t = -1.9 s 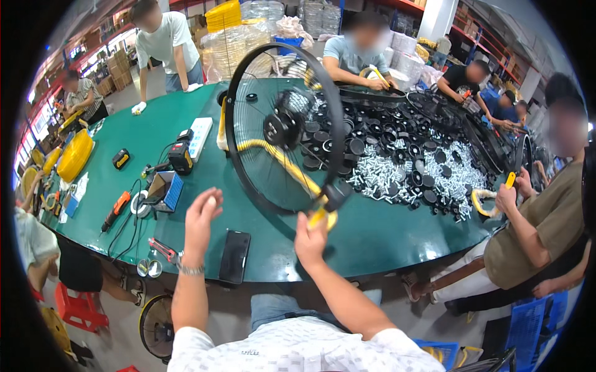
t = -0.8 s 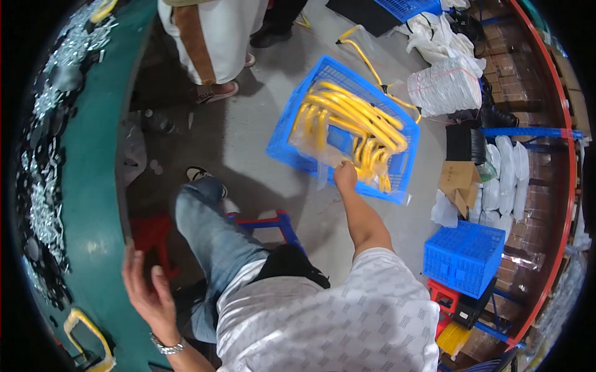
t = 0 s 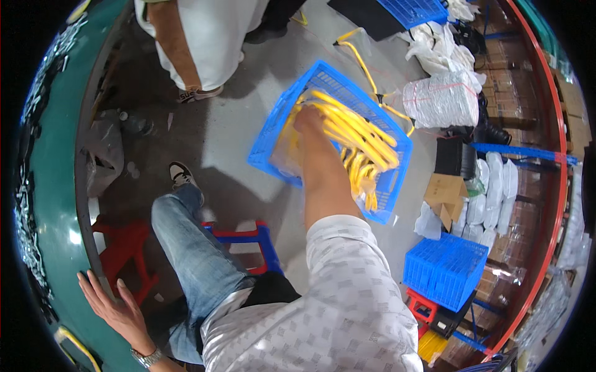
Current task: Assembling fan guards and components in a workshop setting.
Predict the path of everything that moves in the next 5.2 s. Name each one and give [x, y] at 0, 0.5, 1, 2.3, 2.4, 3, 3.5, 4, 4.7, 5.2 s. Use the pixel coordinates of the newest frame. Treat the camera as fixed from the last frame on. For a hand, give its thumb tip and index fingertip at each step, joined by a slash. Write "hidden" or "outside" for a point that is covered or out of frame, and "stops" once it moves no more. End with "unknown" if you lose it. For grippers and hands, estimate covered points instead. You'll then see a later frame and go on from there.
yellow bent tube stand: hidden [347, 133] [336, 137] [89, 366] hidden [71, 325] hidden hidden hidden hidden
right hand: [300, 118]/[306, 109] [322, 122]/[325, 114] [318, 135]/[328, 127] outside/[118, 338] [92, 354]/[81, 331] outside unknown

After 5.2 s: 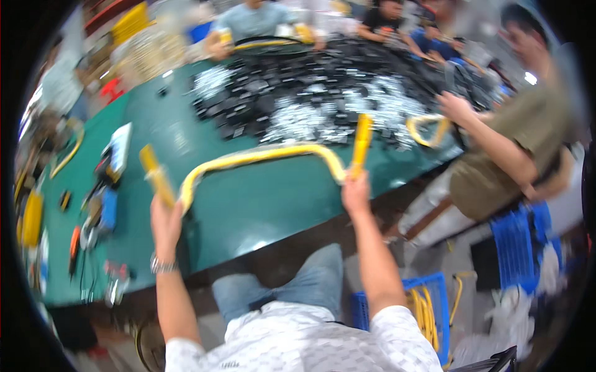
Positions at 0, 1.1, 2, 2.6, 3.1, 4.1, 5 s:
yellow bent tube stand: [261, 154] [263, 163] [262, 176] [261, 154] [245, 132] [225, 150] [239, 159]
round black wire fan guard: hidden [408, 63] [408, 57] [374, 13] [273, 60] [278, 157] [260, 180]
left hand: [174, 200]/[161, 190] [138, 209]/[139, 208] [144, 212]/[148, 219] [158, 214]/[162, 220] [164, 197]/[165, 201] [286, 294]/[274, 285] [159, 195]/[163, 187]
right hand: [348, 173]/[354, 173] [374, 108]/[381, 107] [398, 72]/[403, 69] [392, 12]/[396, 9] outside [321, 37]/[324, 35] [347, 179]/[335, 170]

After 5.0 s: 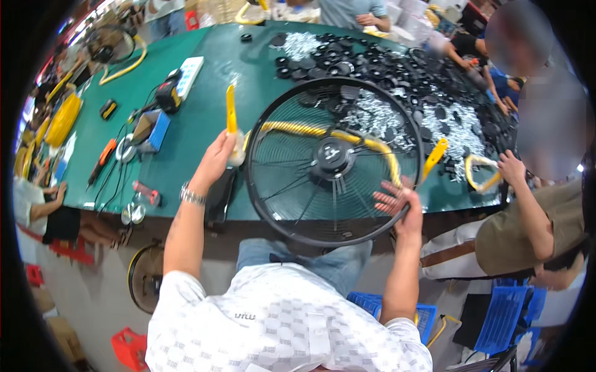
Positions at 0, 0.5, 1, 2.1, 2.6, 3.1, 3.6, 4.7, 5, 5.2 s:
yellow bent tube stand: [324, 132] [338, 135] [335, 137] stops
silver bolt: hidden hidden hidden hidden hidden hidden [335, 176] [316, 167] [295, 161] [281, 157]
small black spacer: hidden hidden hidden hidden hidden hidden hidden [305, 163] [229, 157] [213, 131]
left hand: [228, 135]/[232, 128] [232, 139]/[236, 133] [226, 145]/[224, 135] [223, 150]/[223, 141] [225, 150]/[224, 140] [229, 149]/[227, 140] [236, 143]/[227, 132] [301, 176]/[307, 163] [229, 160]/[230, 146] [211, 128]/[214, 122]
right hand: [409, 190]/[401, 176] [411, 189]/[393, 186] [421, 201]/[417, 199] [405, 147]/[408, 145] [409, 153]/[410, 150] [427, 153]/[424, 156] [344, 182]/[344, 177] [324, 180]/[325, 175] [320, 177]/[317, 172] [288, 163]/[287, 158]

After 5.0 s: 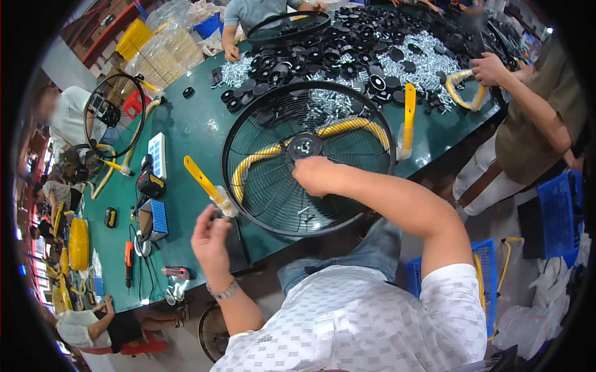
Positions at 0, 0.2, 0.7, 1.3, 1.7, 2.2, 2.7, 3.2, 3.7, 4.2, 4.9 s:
round black wire fan guard: [305, 151] [305, 151] [305, 151] [305, 151] [303, 150] [302, 150] [302, 150] [305, 151] [301, 141] [311, 120] [306, 129]
silver bolt: [280, 184] [265, 188] [223, 172] [230, 172] [229, 172] [227, 176] hidden hidden hidden hidden hidden
small black spacer: [216, 217] [197, 198] [211, 187] [227, 176] [226, 176] [226, 178] [224, 172] [217, 168] [209, 163] [199, 157] [198, 159]
left hand: [218, 220]/[213, 207] [193, 197]/[194, 189] [220, 176]/[222, 173] [225, 175]/[228, 175] [220, 174]/[226, 175] [216, 177]/[222, 172] [224, 171]/[225, 176] [226, 173]/[219, 171] [218, 162]/[213, 165] [201, 147]/[193, 148] [200, 152]/[190, 151]
right hand: [310, 185]/[306, 182] [273, 190]/[271, 185] [229, 178]/[229, 174] [234, 174]/[231, 161] [235, 171]/[224, 162] [233, 175]/[227, 165] [232, 174]/[226, 164] [342, 180]/[350, 149] [371, 173]/[370, 160] [424, 176]/[407, 149] [411, 180]/[393, 156]

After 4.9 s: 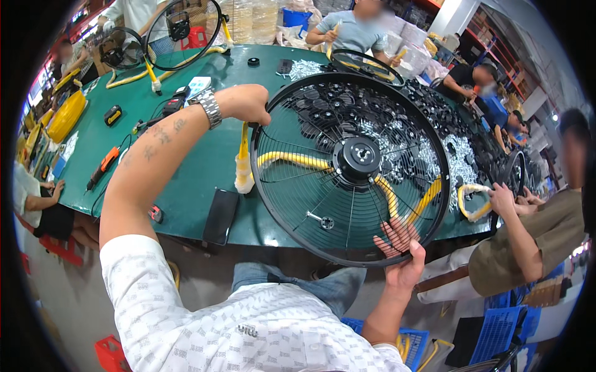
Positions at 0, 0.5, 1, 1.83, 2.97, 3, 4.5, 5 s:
round black wire fan guard: [356, 162] [345, 162] [342, 161] [356, 172] [334, 173] [338, 172] [343, 174] [338, 176]
silver bolt: [314, 216] [314, 216] [327, 203] hidden hidden hidden [438, 203] hidden
small black spacer: [327, 223] [327, 223] [327, 223] [327, 223] hidden hidden [432, 206] [434, 206]
left hand: [262, 120]/[251, 112] [263, 118]/[261, 102] [321, 203]/[318, 196] [431, 186]/[443, 179] [427, 191]/[431, 186] [426, 191]/[431, 186] [420, 198]/[432, 195] [419, 199]/[431, 197]
right hand: [414, 243]/[406, 220] [400, 241]/[397, 220] [392, 243]/[394, 221] [371, 248]/[385, 226] [301, 247]/[294, 233] [299, 246]/[292, 231] [436, 204]/[430, 198] [429, 206]/[429, 199]

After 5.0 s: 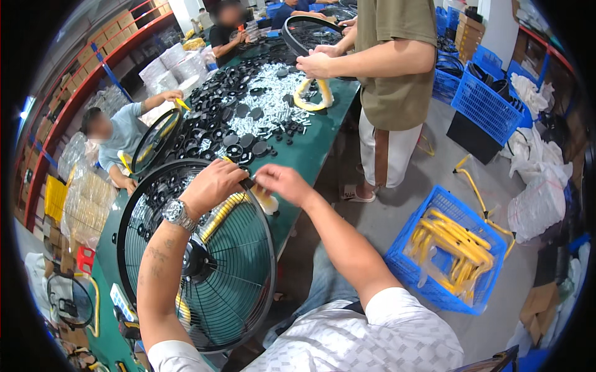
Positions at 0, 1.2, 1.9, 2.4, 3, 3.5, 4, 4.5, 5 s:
round black wire fan guard: [194, 259] [187, 254] [191, 260] [198, 259] [198, 259] [200, 259] [186, 247] stops
small black spacer: [248, 183] [228, 167] [228, 167] [227, 163] hidden hidden hidden hidden hidden
round black knob: hidden [252, 147] [258, 148] [241, 142] [210, 129] [240, 151] stops
left hand: [240, 191]/[243, 178] [222, 177]/[221, 167] [224, 184]/[224, 160] [195, 235]/[183, 206] [220, 153]/[198, 117] [220, 173]/[218, 172] [240, 178]/[238, 176] stops
right hand: [260, 175]/[256, 170] [237, 178]/[241, 176] [261, 154]/[261, 143] [248, 149]/[240, 139] [216, 128]/[205, 116] [247, 160]/[237, 135] [246, 160]/[233, 141] [238, 150]/[232, 140] [243, 145]/[240, 148]

